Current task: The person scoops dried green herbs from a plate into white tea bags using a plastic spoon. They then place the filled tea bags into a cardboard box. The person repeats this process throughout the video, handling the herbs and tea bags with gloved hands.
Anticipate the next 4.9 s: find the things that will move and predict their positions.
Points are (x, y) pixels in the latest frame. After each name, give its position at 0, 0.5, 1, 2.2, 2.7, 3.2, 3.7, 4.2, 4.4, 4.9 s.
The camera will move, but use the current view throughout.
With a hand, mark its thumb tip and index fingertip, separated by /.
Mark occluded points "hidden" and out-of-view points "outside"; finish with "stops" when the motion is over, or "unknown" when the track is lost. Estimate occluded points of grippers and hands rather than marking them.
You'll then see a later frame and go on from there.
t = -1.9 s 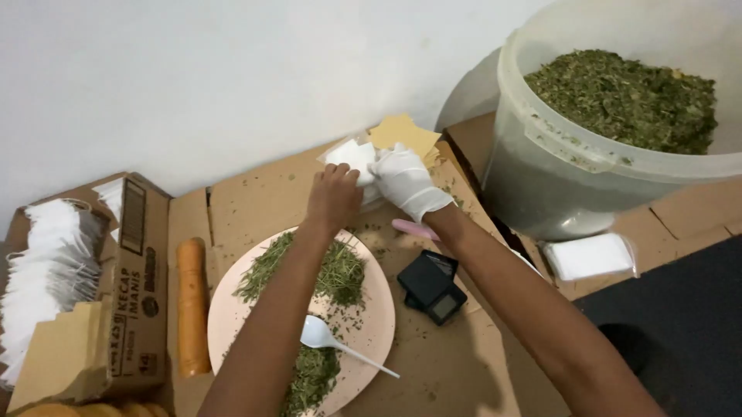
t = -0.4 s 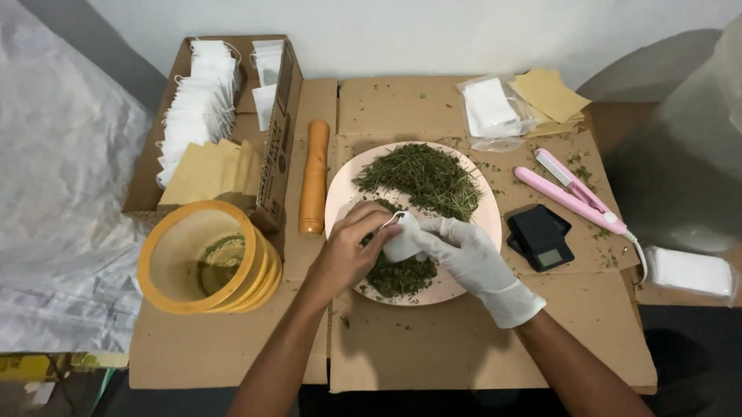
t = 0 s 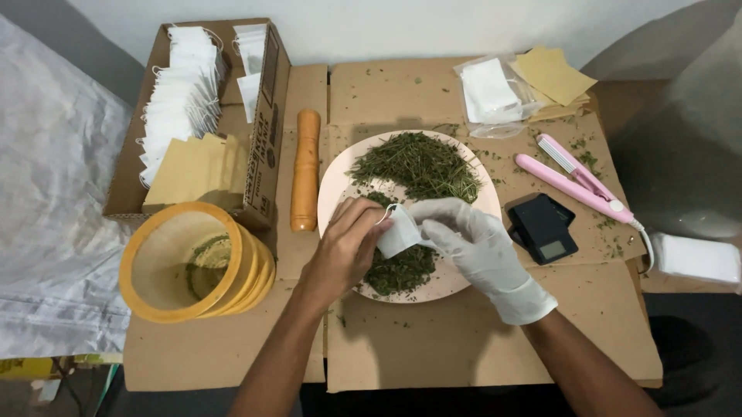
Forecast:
white drawstring tea bag: (398, 232) (388, 219) (373, 204) (373, 200) (376, 204) (388, 218) (390, 229) (397, 221) (404, 220) (390, 216)
left hand: (386, 223)/(392, 225) (374, 208)/(381, 210) (357, 193)/(362, 197) (359, 193)/(361, 196) (362, 196)/(366, 199) (374, 203)/(380, 214) (379, 215)/(389, 216) (409, 228)/(410, 209) (405, 221)/(410, 210) (382, 210)/(388, 203)
right hand: (413, 223)/(404, 205) (429, 211)/(421, 213) (437, 205)/(450, 175) (438, 207)/(436, 201) (451, 195)/(461, 164) (417, 194)/(406, 191) (396, 220)/(395, 207) (412, 217)/(411, 213) (411, 218)/(409, 211) (408, 208)/(416, 201)

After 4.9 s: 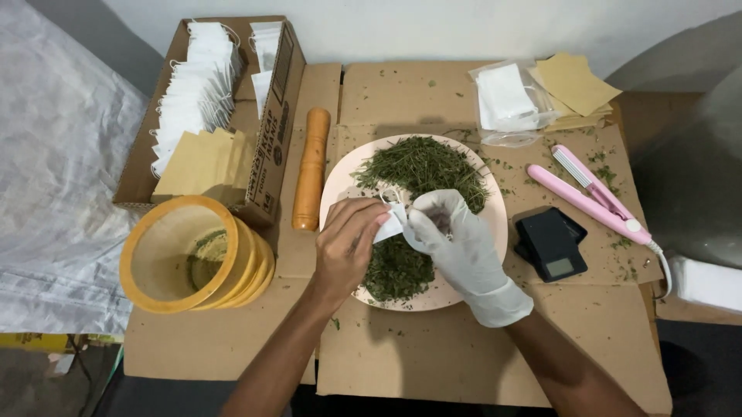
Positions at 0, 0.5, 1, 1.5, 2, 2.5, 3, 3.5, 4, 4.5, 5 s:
white drawstring tea bag: (391, 222) (391, 234) (396, 235) (394, 241) (398, 243) (398, 239) (367, 212) (350, 201) (337, 216) (353, 225) (353, 226)
white plastic spoon: (419, 243) (419, 243) (419, 243) (419, 243) (419, 243) (419, 243) (419, 243) (421, 233) (442, 210) (463, 201) (447, 214)
left hand: (383, 215)/(390, 209) (386, 222)/(393, 221) (401, 225)/(409, 216) (395, 227)/(404, 220) (395, 232)/(404, 229) (412, 251)/(415, 218) (375, 219)/(379, 199) (362, 209)/(359, 174) (344, 231)/(343, 195) (364, 242)/(361, 199) (361, 242)/(360, 201)
right hand: (411, 215)/(419, 209) (385, 258)/(382, 237) (397, 227)/(395, 217) (383, 241)/(386, 229) (399, 232)/(395, 225) (400, 245)/(394, 231) (451, 272)/(444, 244) (438, 230)/(432, 221) (460, 223)/(450, 196) (474, 190)/(470, 200) (456, 202)/(454, 205)

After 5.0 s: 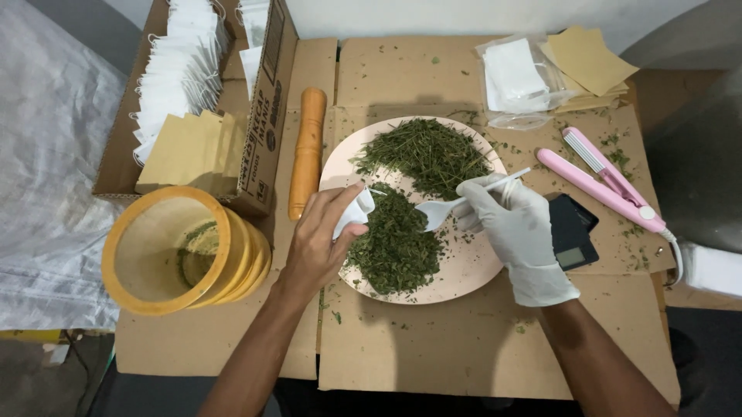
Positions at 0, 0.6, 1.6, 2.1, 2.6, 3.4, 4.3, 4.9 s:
white plastic spoon: (464, 200) (459, 184) (398, 198) (459, 181) (456, 191) (390, 183) (444, 174) (446, 185)
right hand: (463, 186)/(460, 188) (468, 165)/(459, 171) (387, 187)/(384, 191) (469, 169)/(457, 174) (464, 172)/(449, 185) (372, 192)/(363, 201) (451, 163)/(441, 167) (453, 166)/(442, 177)

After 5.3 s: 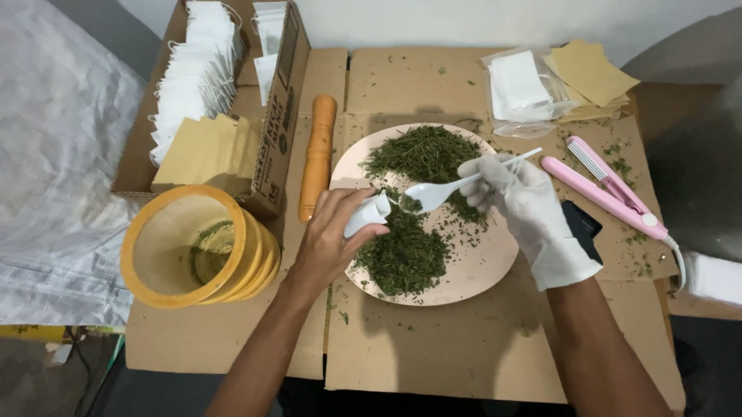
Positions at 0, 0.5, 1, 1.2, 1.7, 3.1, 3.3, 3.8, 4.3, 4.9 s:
white plastic spoon: (466, 181) (399, 199) (477, 180) (464, 183) (448, 202) (406, 211) (438, 181) (448, 176) (443, 199) (451, 192)
left hand: (384, 228)/(375, 190) (385, 232)/(375, 193) (384, 226)/(370, 189) (383, 224)/(370, 189) (386, 228)/(373, 192) (387, 234)/(374, 193) (382, 231)/(370, 193) (373, 223)/(360, 188) stops
right hand: (480, 158)/(461, 171) (386, 196)/(383, 195) (486, 166)/(473, 173) (473, 171)/(464, 173) (455, 195)/(445, 203) (384, 218)/(387, 200) (436, 170)/(431, 182) (454, 168)/(449, 173) (452, 186)/(446, 194) (458, 188)/(453, 191)

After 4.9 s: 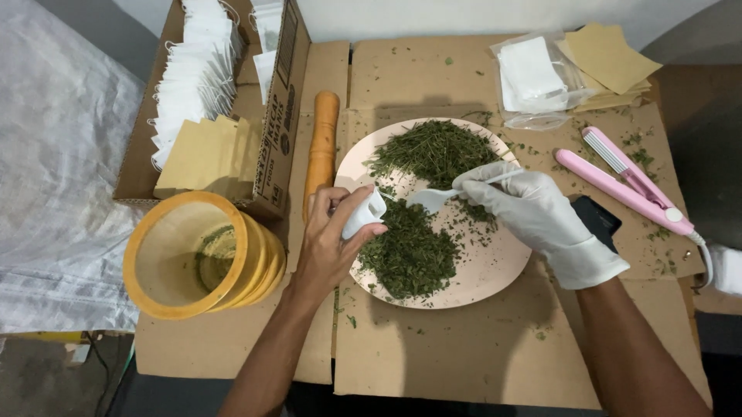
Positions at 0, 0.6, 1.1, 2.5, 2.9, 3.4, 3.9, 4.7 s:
white plastic spoon: (459, 191) (457, 206) (466, 185) (454, 207) (467, 198) (428, 191) (415, 210) (446, 268)
left hand: (382, 228)/(370, 189) (382, 228)/(371, 191) (386, 232)/(375, 194) (385, 233)/(374, 195) (387, 234)/(373, 192) (390, 240)/(383, 200) (392, 238)/(376, 196) (394, 237)/(377, 194)
right hand: (466, 186)/(461, 190) (467, 189)/(461, 196) (475, 167)/(466, 174) (460, 197)/(454, 203) (477, 183)/(472, 189) (434, 177)/(425, 179) (424, 210)/(406, 204) (484, 262)/(463, 246)

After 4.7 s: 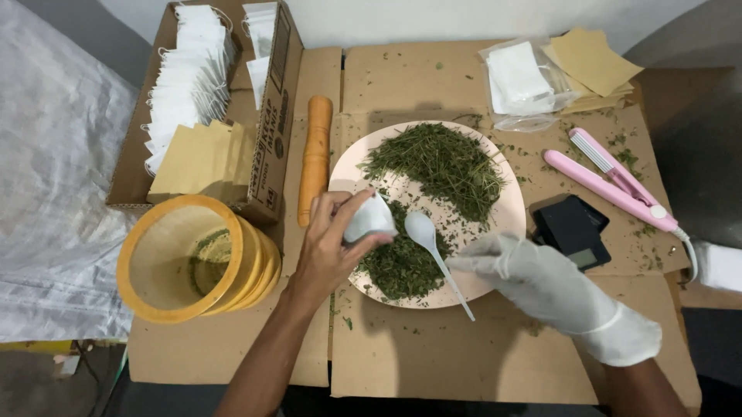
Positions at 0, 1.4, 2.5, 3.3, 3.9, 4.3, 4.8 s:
white drawstring tea bag: (370, 219) (378, 226) (389, 213) (395, 220) (401, 226) (385, 225) (383, 215)
left hand: (388, 237)/(371, 196) (361, 210)/(363, 213) (379, 221)/(379, 225) (378, 225)/(380, 225) (381, 234)/(382, 234) (372, 225)/(372, 226) (378, 229)/(377, 227)
right hand: (477, 261)/(456, 246) (404, 199)/(401, 196) (377, 242)/(373, 224) (392, 228)/(390, 215) (375, 221)/(377, 212) (397, 224)/(396, 217) (404, 214)/(403, 206)

